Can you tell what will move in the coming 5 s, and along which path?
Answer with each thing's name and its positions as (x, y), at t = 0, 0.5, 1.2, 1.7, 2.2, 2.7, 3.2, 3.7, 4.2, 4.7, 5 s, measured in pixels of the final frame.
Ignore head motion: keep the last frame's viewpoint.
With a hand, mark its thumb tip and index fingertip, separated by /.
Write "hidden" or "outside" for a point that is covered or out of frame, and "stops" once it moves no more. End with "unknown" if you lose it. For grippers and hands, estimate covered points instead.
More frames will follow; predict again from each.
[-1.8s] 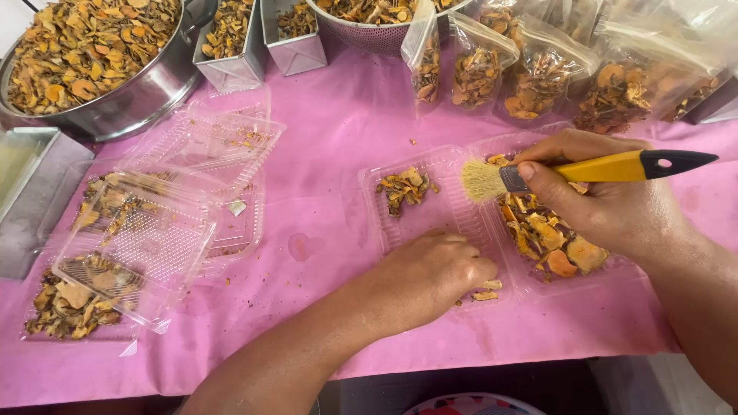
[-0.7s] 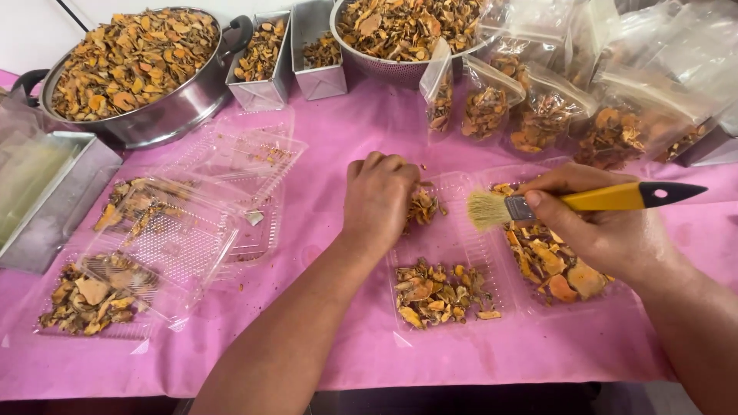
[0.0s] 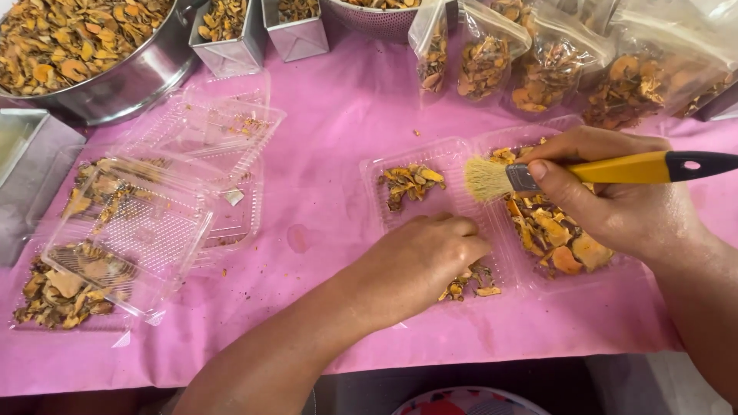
yellow-handled paintbrush: (597, 172) (615, 174) (639, 163) (619, 171) (607, 181) (606, 182) (603, 187) (594, 187) (631, 143) (598, 154) (599, 153)
round orange turmeric slice: hidden hidden hidden hidden hidden hidden hidden (447, 194) (469, 188) (446, 151) hidden
left hand: (449, 263)/(464, 275) (445, 235)/(457, 241) (398, 166)/(403, 172) (402, 197)/(417, 193) (391, 263)/(422, 278) (406, 271)/(441, 277) (432, 258)/(464, 260) (435, 201)/(444, 153) (447, 189)/(466, 131) (420, 154)/(446, 122) (433, 166)/(444, 164)
right hand: (534, 166)/(525, 158) (561, 158)/(548, 146) (604, 141)/(591, 133) (566, 152)/(563, 138) (557, 157)/(551, 146) (551, 162)/(542, 149) (541, 168)/(538, 156) (545, 165)/(535, 157) (597, 140)/(585, 146) (539, 156)/(526, 152) (537, 152)/(525, 152)

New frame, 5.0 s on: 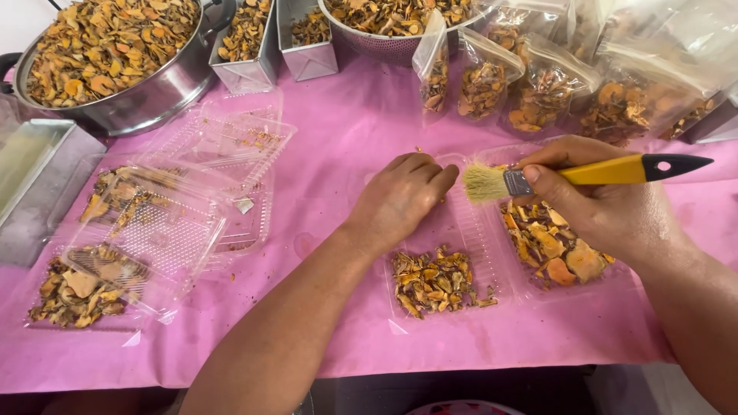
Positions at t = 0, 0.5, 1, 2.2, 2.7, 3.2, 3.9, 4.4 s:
yellow-handled paintbrush: (582, 174) (546, 230) (581, 290) (579, 240) (589, 243) (584, 229) (603, 223) (589, 189)
bunch of dried turmeric pieces: hidden hidden hidden hidden (449, 245) (456, 244) (453, 233) (448, 202)
left hand: (431, 182)/(441, 181) (424, 197)/(447, 175) (419, 188)/(448, 158) (426, 268)/(467, 273) (452, 263)/(452, 260) (452, 248)/(466, 245) (448, 232)/(460, 226) (449, 201)/(454, 191)
right hand: (526, 171)/(515, 171) (501, 238)/(482, 219) (542, 299)/(513, 266) (562, 258)/(526, 209) (534, 247)/(522, 238) (534, 226)/(525, 234) (552, 209)/(535, 210) (554, 174)/(538, 180)

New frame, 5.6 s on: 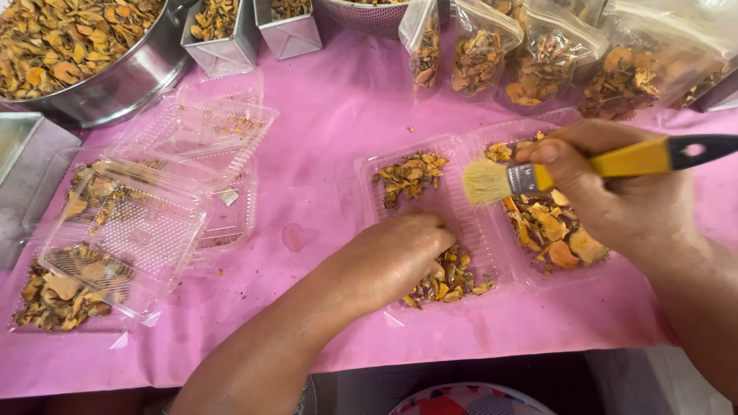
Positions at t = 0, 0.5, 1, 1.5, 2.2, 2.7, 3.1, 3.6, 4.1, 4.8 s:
yellow-handled paintbrush: (597, 166) (547, 190) (565, 189) (578, 240) (571, 270) (644, 169) (604, 226) (595, 244) (609, 178) (567, 209)
bunch of dried turmeric pieces: hidden hidden hidden (439, 209) (450, 187) (461, 190) (447, 171) (446, 159) (429, 152) hidden
left hand: (438, 277)/(432, 269) (438, 290)/(445, 285) (433, 270)/(434, 279) (435, 214)/(449, 211) (453, 196)/(453, 178) (456, 188)/(460, 176) (442, 174)/(445, 162) (443, 168)/(441, 151) (429, 139)/(446, 144) (381, 259)/(409, 262)
right hand: (544, 148)/(528, 156) (499, 175)/(503, 180) (516, 172)/(511, 169) (523, 222)/(512, 230) (518, 247)/(512, 250) (664, 127)/(621, 149) (567, 193)/(546, 200) (535, 225)/(529, 222) (559, 140)/(551, 158) (519, 187)/(523, 205)

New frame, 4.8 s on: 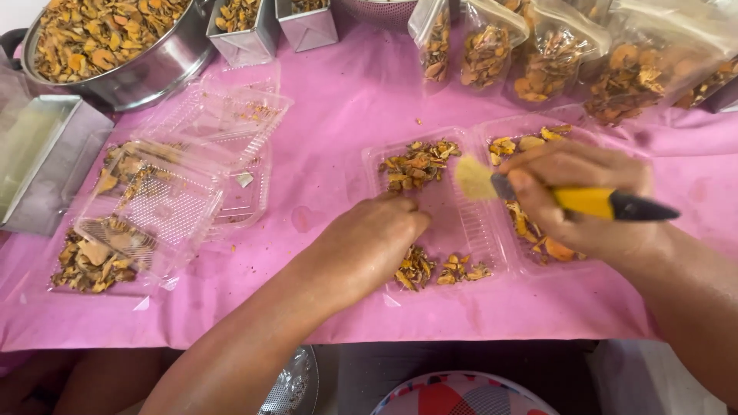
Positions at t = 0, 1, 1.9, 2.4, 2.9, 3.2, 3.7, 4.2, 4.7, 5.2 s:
yellow-handled paintbrush: (560, 198) (503, 220) (520, 214) (533, 230) (537, 253) (532, 259) (556, 236) (529, 220) (570, 206) (557, 203)
bunch of dried turmeric pieces: hidden hidden hidden (424, 223) (429, 209) (431, 211) (431, 223) (432, 214) (434, 216) (405, 167)
left hand: (384, 242)/(411, 247) (390, 284)/(420, 279) (382, 260)/(399, 271) (428, 223)/(435, 211) (428, 213)/(432, 197) (429, 213)/(433, 200) (432, 207)/(435, 199) (433, 200)/(432, 185) (434, 202)/(435, 185) (399, 158)/(404, 146)
right hand: (516, 176)/(520, 194) (464, 213)/(476, 215) (477, 205)/(487, 204) (481, 213)/(492, 237) (487, 232)/(494, 252) (482, 241)/(489, 254) (508, 220)/(504, 231) (486, 209)/(485, 219) (525, 177)/(505, 176) (515, 187)/(497, 188)

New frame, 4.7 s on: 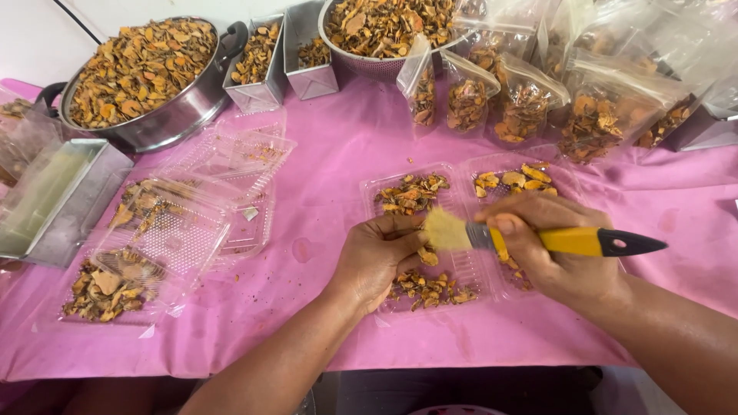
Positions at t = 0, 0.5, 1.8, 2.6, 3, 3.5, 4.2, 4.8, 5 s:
yellow-handled paintbrush: (542, 240) (532, 237) (512, 230) (506, 233) (508, 232) (514, 256) (539, 225) (534, 230) (522, 225)
bunch of dried turmeric pieces: (427, 249) (399, 203) hidden hidden hidden hidden hidden hidden hidden
bunch of dried turmeric pieces: hidden hidden hidden hidden hidden (418, 255) (422, 248) (422, 239) (428, 251)
left hand: (426, 235)/(427, 220) (393, 196)/(398, 185) (405, 223)/(390, 233) (405, 300)/(414, 308) (388, 294)/(414, 301) (423, 256)/(429, 238) (416, 248)/(421, 230) (419, 245)/(422, 230) (423, 247)/(427, 229)
right hand: (501, 214)/(485, 213) (494, 222)/(479, 223) (473, 212)/(476, 221) (469, 217)/(475, 225) (472, 215)/(476, 224) (473, 244)/(469, 247) (493, 205)/(473, 206) (490, 217)/(475, 232) (482, 213)/(466, 218)

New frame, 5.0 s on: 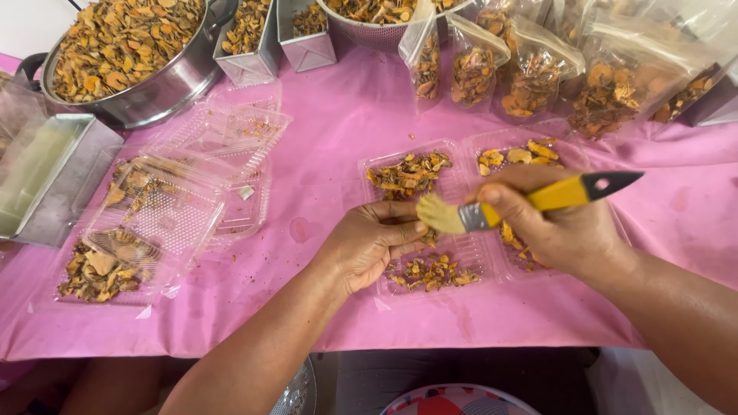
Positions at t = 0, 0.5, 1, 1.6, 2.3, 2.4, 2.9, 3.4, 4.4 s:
yellow-handled paintbrush: (528, 204) (556, 196) (603, 150) (577, 166) (571, 173) (546, 185) (521, 195) (513, 197) (514, 201)
bunch of dried turmeric pieces: (428, 232) (422, 220) (408, 148) hidden hidden hidden hidden hidden hidden
left hand: (422, 228)/(427, 210) (417, 224)/(416, 208) (411, 150)/(412, 129) (426, 159)/(420, 182) (406, 188)/(414, 195) (399, 219)/(416, 206) (404, 276)/(418, 282) (396, 278)/(420, 286) (397, 284)/(458, 285)
right hand: (486, 191)/(469, 197) (515, 179)/(490, 180) (567, 114)/(544, 133) (531, 141)/(514, 153) (527, 152)/(515, 162) (506, 168)/(509, 192) (482, 177)/(488, 193) (478, 177)/(502, 206) (480, 182)/(498, 206)

